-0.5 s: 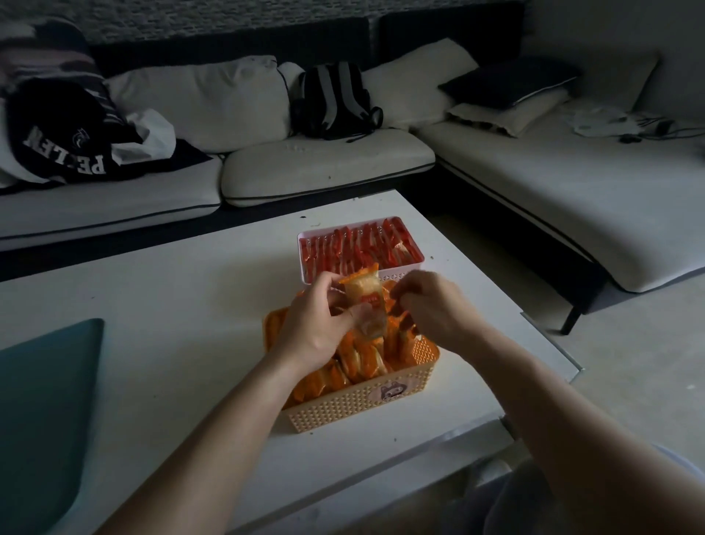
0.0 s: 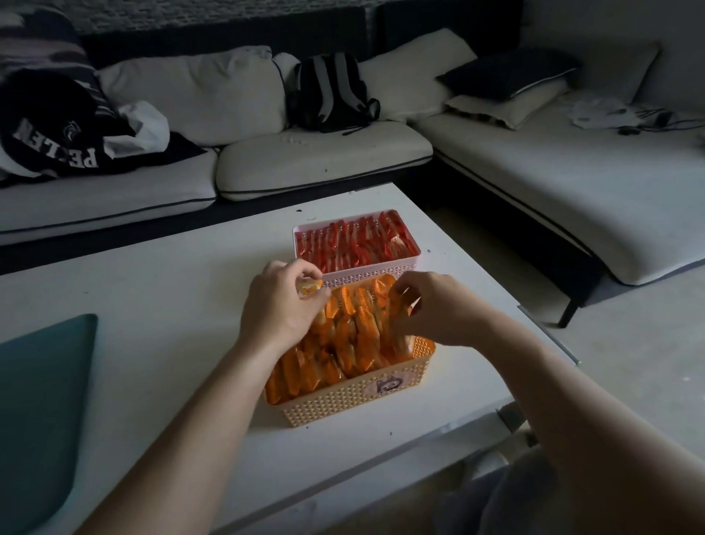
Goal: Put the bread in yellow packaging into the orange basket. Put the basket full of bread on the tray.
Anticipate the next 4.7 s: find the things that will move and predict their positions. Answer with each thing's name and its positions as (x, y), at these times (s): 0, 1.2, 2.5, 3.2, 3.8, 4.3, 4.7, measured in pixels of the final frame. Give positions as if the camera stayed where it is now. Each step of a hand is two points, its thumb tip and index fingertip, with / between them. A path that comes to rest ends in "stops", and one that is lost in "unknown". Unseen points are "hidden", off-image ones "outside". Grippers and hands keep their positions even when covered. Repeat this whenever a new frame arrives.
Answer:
bread in yellow packaging: (310, 288) (402, 309) hidden hidden hidden hidden hidden
orange basket of yellow bread packets: (347, 353) (347, 353) (341, 354) (37, 408) outside outside outside
left hand: (329, 286)/(319, 278) (410, 321)/(397, 310) (288, 341)/(286, 358) outside outside outside (219, 309)/(207, 293)
right hand: (389, 317)/(389, 291) (415, 295)/(394, 287) (387, 307)/(388, 314) (93, 360)/(103, 368) outside/(4, 365) (107, 329)/(124, 304) (299, 267)/(294, 261)

